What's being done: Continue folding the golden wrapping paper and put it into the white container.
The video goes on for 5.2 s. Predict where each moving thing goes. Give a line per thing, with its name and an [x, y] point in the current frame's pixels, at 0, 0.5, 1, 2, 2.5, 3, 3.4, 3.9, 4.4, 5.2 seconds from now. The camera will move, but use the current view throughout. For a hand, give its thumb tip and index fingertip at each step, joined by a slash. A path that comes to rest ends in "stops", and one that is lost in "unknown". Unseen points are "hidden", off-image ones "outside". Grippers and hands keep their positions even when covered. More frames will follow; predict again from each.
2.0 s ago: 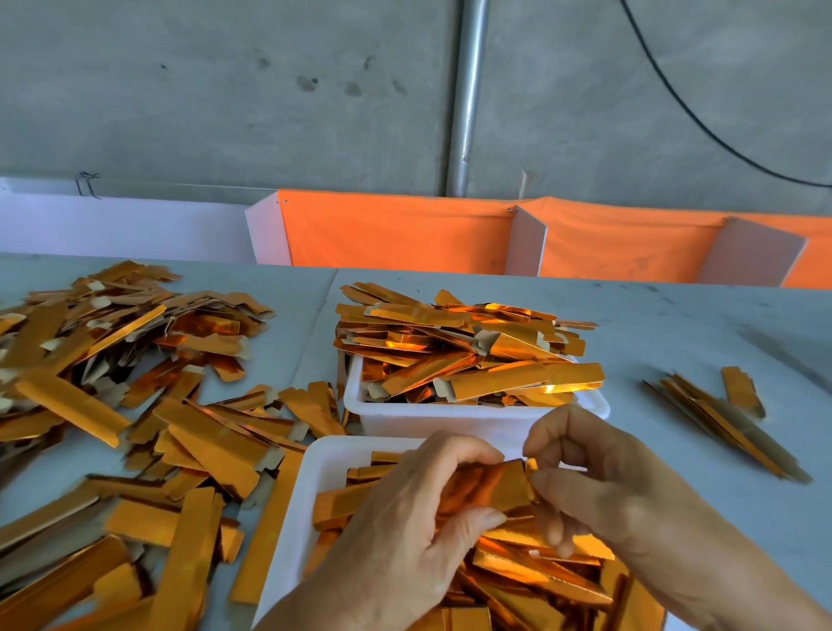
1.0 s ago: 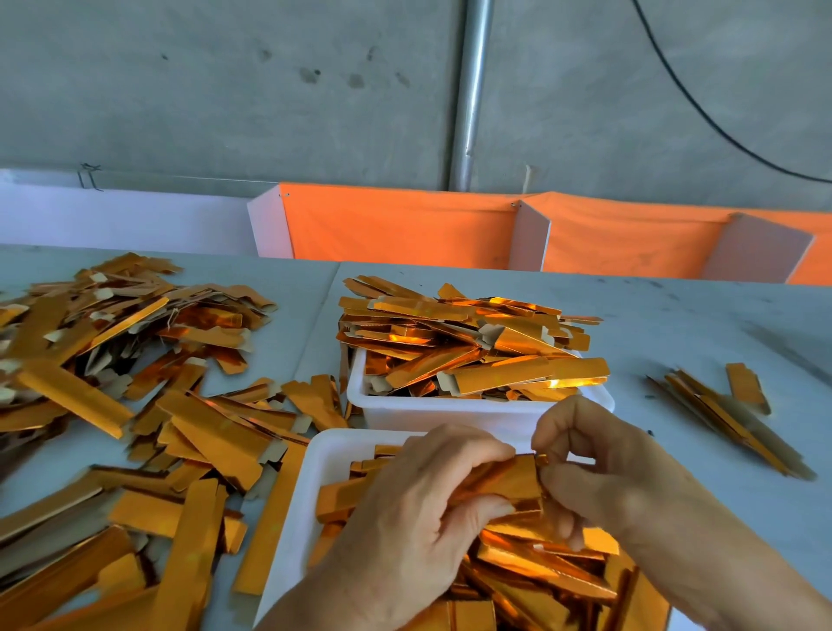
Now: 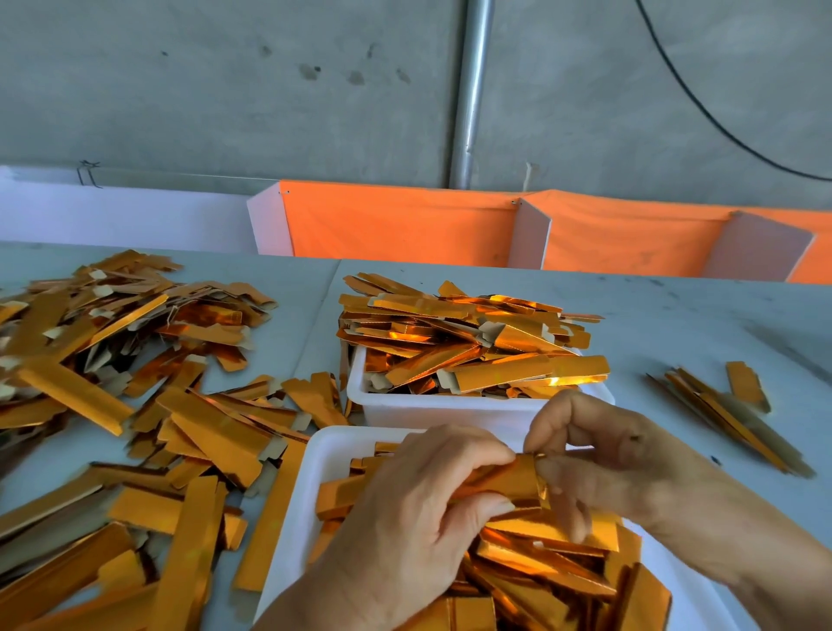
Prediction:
golden paper sleeve: [497, 483] [498, 484] [502, 478] [494, 474] [483, 464] [488, 471] [489, 471] [487, 469] [483, 477] [464, 470]
left hand: [516, 497]/[520, 451] [519, 499]/[520, 459] [528, 502]/[525, 446] [518, 483]/[526, 435] [507, 477]/[515, 424] [514, 483]/[520, 429] [514, 490]/[519, 432] [512, 487]/[521, 434] [534, 484]/[521, 429] [512, 467]/[512, 433]
right hand: [538, 472]/[533, 456] [542, 481]/[543, 464] [543, 494]/[532, 453] [562, 492]/[533, 450] [570, 476]/[525, 427] [558, 497]/[525, 426] [573, 499]/[532, 461] [559, 498]/[525, 426] [534, 496]/[527, 474] [515, 506]/[505, 479]

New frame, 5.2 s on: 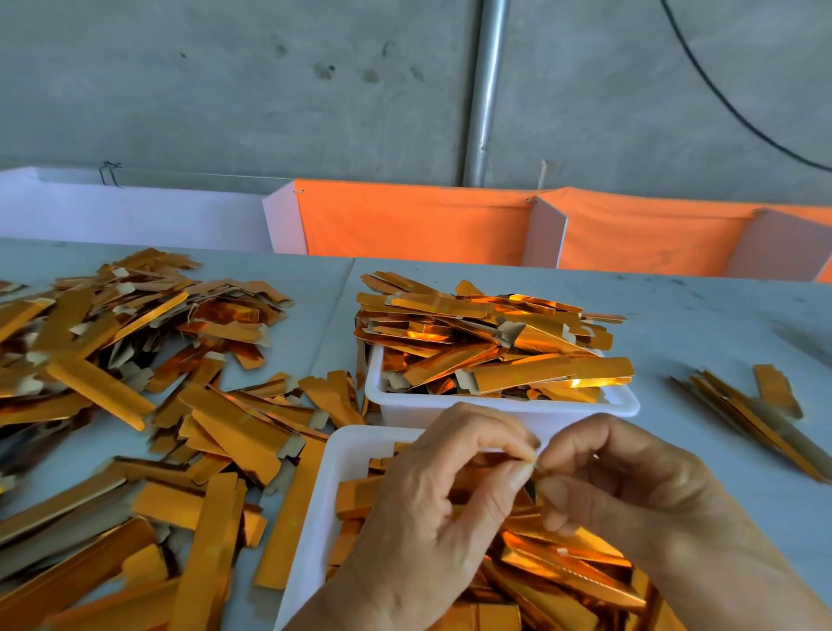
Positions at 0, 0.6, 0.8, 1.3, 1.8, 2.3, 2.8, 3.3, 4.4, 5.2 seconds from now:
golden paper sleeve: [491, 475] [502, 474] [504, 478] [499, 465] [504, 473] [514, 483] [516, 490] [516, 499] [523, 503] [523, 506]
left hand: [543, 473]/[541, 438] [549, 512]/[529, 430] [546, 513]/[535, 440] [542, 498]/[532, 425] [537, 502]/[524, 441] [544, 511]/[546, 435] [552, 521]/[551, 447] [554, 524]/[561, 461] [550, 528]/[559, 452] [551, 530]/[561, 445]
right hand: [546, 513]/[534, 485] [597, 501]/[531, 433] [551, 480]/[541, 442] [529, 471]/[529, 474] [570, 480]/[531, 470] [607, 508]/[539, 452] [585, 497]/[567, 482] [574, 497]/[565, 488] [576, 490]/[570, 494] [569, 511]/[560, 482]

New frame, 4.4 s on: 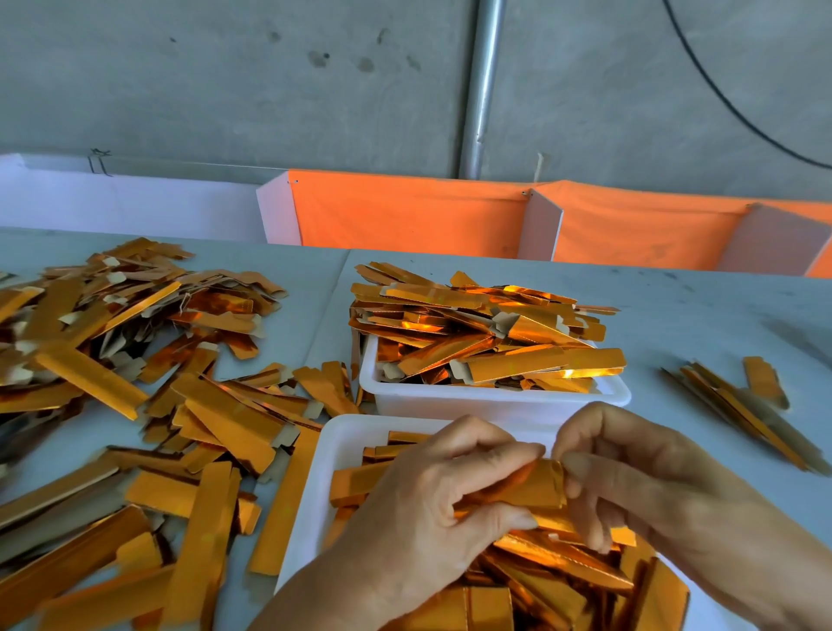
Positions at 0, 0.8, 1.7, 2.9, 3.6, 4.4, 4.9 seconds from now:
golden paper sleeve: [515, 488] [516, 491] [513, 479] [513, 467] [494, 457] [505, 464] [497, 462]
left hand: [542, 512]/[552, 438] [542, 514]/[553, 432] [541, 496]/[549, 410] [532, 461]/[544, 396] [530, 477]/[520, 409] [527, 486]/[532, 405] [538, 496]/[522, 436]
right hand: [567, 474]/[562, 479] [560, 495]/[552, 468] [585, 441]/[511, 467] [559, 429]/[546, 432] [561, 452]/[541, 431] [535, 462]/[548, 465] [579, 462]/[530, 445]

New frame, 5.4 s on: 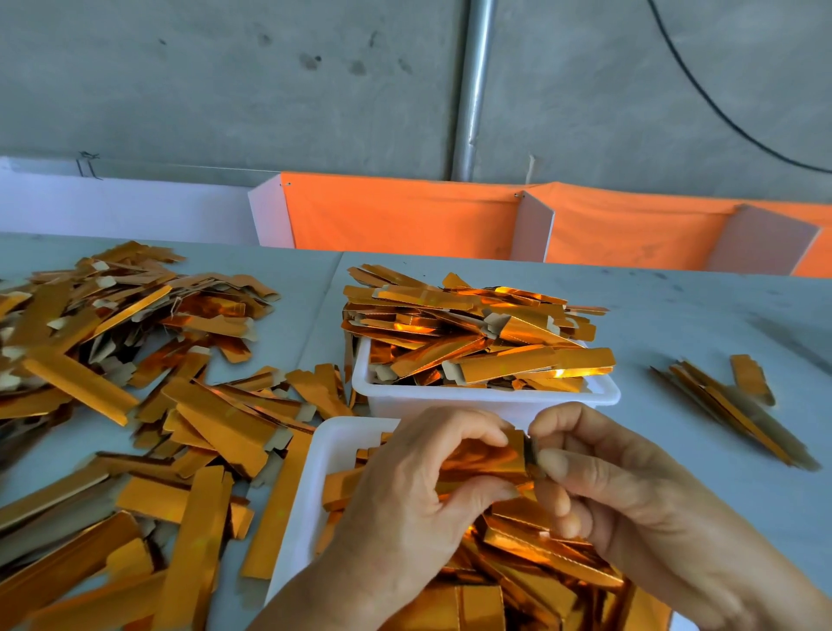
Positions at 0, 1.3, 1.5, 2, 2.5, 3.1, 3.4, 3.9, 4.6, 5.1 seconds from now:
golden paper sleeve: [487, 459] [483, 454] [483, 453] [472, 445] [470, 450] [471, 448] [470, 447] [478, 459] [480, 459] [490, 468]
left hand: [532, 492]/[510, 433] [521, 481]/[510, 430] [522, 482]/[510, 432] [515, 469]/[503, 422] [514, 468]/[502, 423] [512, 465]/[499, 423] [514, 466]/[500, 420] [524, 482]/[514, 430] [525, 487]/[513, 430] [529, 491]/[517, 440]
right hand: [561, 497]/[528, 447] [556, 459]/[514, 437] [561, 473]/[518, 430] [526, 451]/[538, 455] [523, 473]/[513, 445] [506, 471]/[504, 437] [519, 460]/[513, 454] [543, 443]/[523, 445] [573, 452]/[523, 436] [530, 492]/[519, 456]

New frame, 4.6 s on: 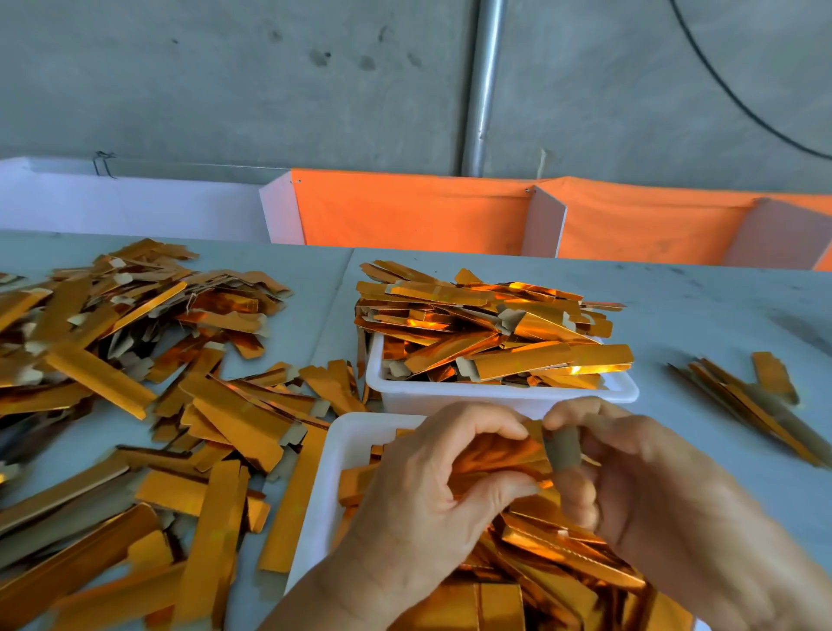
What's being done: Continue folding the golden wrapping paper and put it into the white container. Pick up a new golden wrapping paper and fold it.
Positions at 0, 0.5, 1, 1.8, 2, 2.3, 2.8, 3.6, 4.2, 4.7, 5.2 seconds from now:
golden paper sleeve: [501, 457] [512, 465] [516, 463] [533, 473] [529, 476] [520, 476] [515, 474] [523, 455] [534, 483] stops
golden paper sleeve: [523, 362] [523, 362] [523, 362] [523, 362] [523, 362] [523, 362] [523, 362] [523, 362] [519, 367] [546, 338] [507, 393]
left hand: [548, 485]/[534, 427] [551, 490]/[538, 437] [551, 493]/[536, 437] [554, 495]/[551, 451] [556, 493]/[556, 450] [555, 496]/[554, 452] [553, 490]/[549, 448] [568, 499]/[556, 474] [492, 427]/[502, 420] [476, 421]/[489, 400] [527, 440]/[528, 364]
right hand: [599, 451]/[544, 433] [554, 490]/[540, 454] [566, 470]/[550, 452] [596, 490]/[559, 448] [590, 485]/[547, 447] [585, 478]/[549, 450] [582, 492]/[549, 450] [554, 356]/[542, 327] [530, 368]/[522, 344] [562, 353]/[548, 345] [501, 474]/[463, 435]

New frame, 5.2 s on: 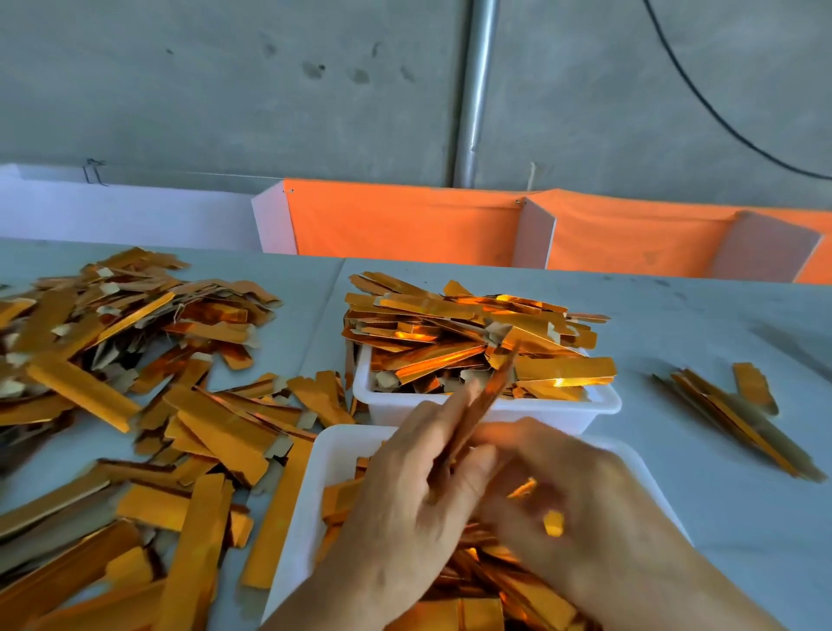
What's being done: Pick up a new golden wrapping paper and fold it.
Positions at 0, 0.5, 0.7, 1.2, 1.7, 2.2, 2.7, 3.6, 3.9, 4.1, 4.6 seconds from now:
golden paper sleeve: [477, 411] [518, 460] [533, 461] [544, 462] [521, 453] [496, 466] [484, 472] [504, 486] stops
left hand: [504, 454]/[507, 379] [515, 472]/[519, 414] [518, 479]/[524, 418] [522, 476]/[516, 400] [513, 468]/[516, 387] [517, 483]/[514, 444] [511, 488]/[512, 445] [525, 507]/[516, 450] [524, 505]/[520, 437] [517, 505]/[524, 434] [525, 510]/[531, 440]
right hand: [481, 487]/[442, 449] [593, 402]/[555, 397] [587, 415]/[546, 401] [600, 487]/[553, 439] [581, 454]/[563, 433] [581, 493]/[555, 445] [558, 474]/[552, 462] [588, 501]/[547, 458] [566, 505]/[543, 456] [578, 522]/[539, 461] [559, 503]/[549, 472]

